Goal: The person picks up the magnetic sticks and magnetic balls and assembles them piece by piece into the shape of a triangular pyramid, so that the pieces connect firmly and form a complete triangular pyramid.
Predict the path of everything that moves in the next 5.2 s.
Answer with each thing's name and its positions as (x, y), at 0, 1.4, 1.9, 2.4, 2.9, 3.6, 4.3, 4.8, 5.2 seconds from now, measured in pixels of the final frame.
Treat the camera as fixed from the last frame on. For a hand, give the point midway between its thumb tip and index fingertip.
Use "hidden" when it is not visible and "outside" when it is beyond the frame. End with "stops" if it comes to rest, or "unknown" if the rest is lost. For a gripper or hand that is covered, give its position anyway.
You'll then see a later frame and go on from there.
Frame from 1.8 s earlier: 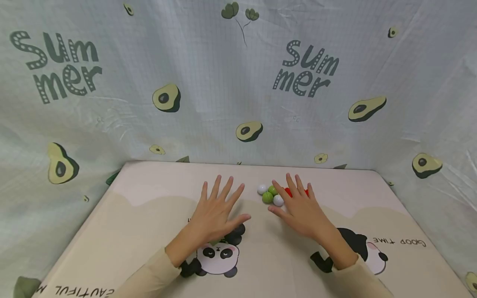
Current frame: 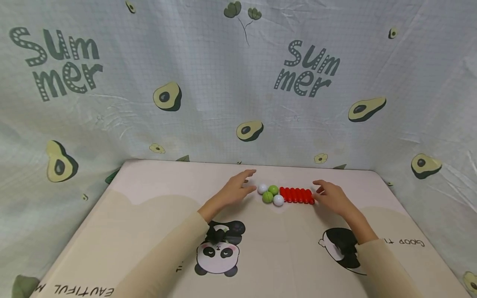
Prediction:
white magnetic ball: (262, 190) (264, 186) (262, 185) (255, 183) (252, 188) (244, 199) (239, 208) (241, 213) (240, 216)
red magnetic stick: (310, 196) (314, 192) (315, 194) (315, 193) (313, 191) (294, 199) (275, 211) (269, 215) (266, 218)
left hand: (253, 178) (259, 183) (258, 184) (252, 183) (249, 189) (241, 200) (237, 209) (238, 213) (238, 215)
right hand: (309, 189) (310, 191) (310, 193) (311, 193) (307, 192) (291, 199) (273, 210) (266, 215) (262, 219)

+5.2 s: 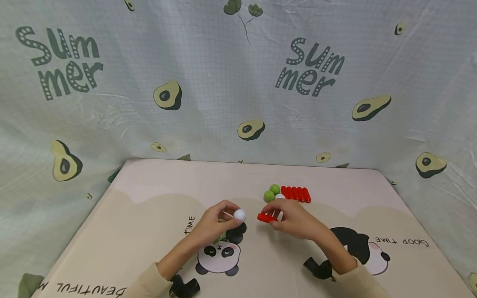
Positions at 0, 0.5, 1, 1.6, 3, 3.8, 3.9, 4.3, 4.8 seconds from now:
white magnetic ball: (240, 216) (238, 218) (239, 222) (240, 225) (238, 228) stops
red magnetic stick: (267, 219) (264, 222) (262, 224) (258, 226) (254, 228) stops
left hand: (238, 215) (236, 218) (236, 221) (237, 225) (238, 229) stops
right hand: (263, 219) (261, 222) (258, 224) (254, 225) (254, 228) (253, 229) (253, 230) (254, 228) (265, 214)

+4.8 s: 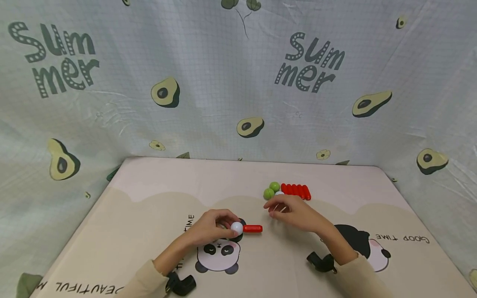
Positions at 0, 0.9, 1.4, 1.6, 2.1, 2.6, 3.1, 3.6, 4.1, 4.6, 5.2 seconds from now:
white magnetic ball: (279, 194) (279, 194) (279, 194) (279, 194) (279, 199) (279, 200) (280, 204) (278, 211) (268, 223) (265, 229) (265, 232)
right hand: (265, 212) (298, 186) (289, 191) (283, 193) (279, 198) (277, 199) (277, 203) (274, 212) (265, 222) (262, 227) (262, 231)

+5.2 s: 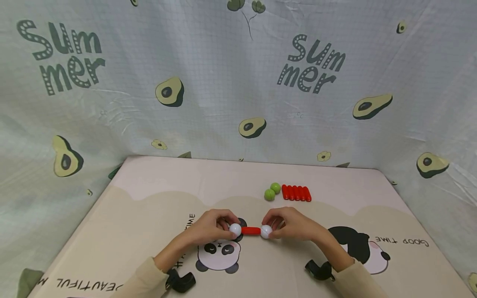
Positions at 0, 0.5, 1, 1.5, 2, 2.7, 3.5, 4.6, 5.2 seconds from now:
red magnetic stick: (308, 194) (308, 194) (308, 194) (308, 194) (308, 194) (308, 193) (308, 194) (309, 188) (294, 192)
right hand: (263, 231) (263, 231) (263, 230) (275, 215) (298, 189) (303, 190) (303, 193) (304, 188) (289, 190)

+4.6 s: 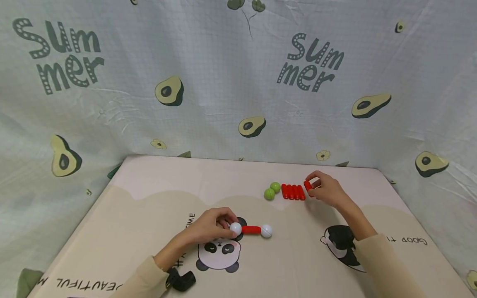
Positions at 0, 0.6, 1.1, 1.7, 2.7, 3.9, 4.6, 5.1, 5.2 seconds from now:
red magnetic stick: (309, 186) (293, 190) (281, 195) (267, 202) (260, 213) stops
right hand: (304, 187) (289, 189) (276, 194) (263, 201) (255, 212) stops

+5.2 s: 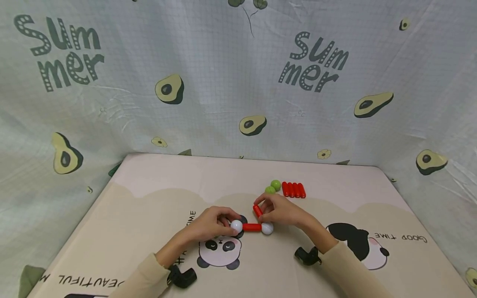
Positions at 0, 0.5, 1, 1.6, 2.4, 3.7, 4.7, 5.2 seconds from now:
green magnetic ball: (276, 185) (276, 185) (276, 185) (276, 185) (275, 185) (274, 186) (256, 193) (251, 201)
right hand: (254, 212) (254, 213) (256, 211) (271, 182) (272, 181) (269, 185) (251, 193) (245, 202)

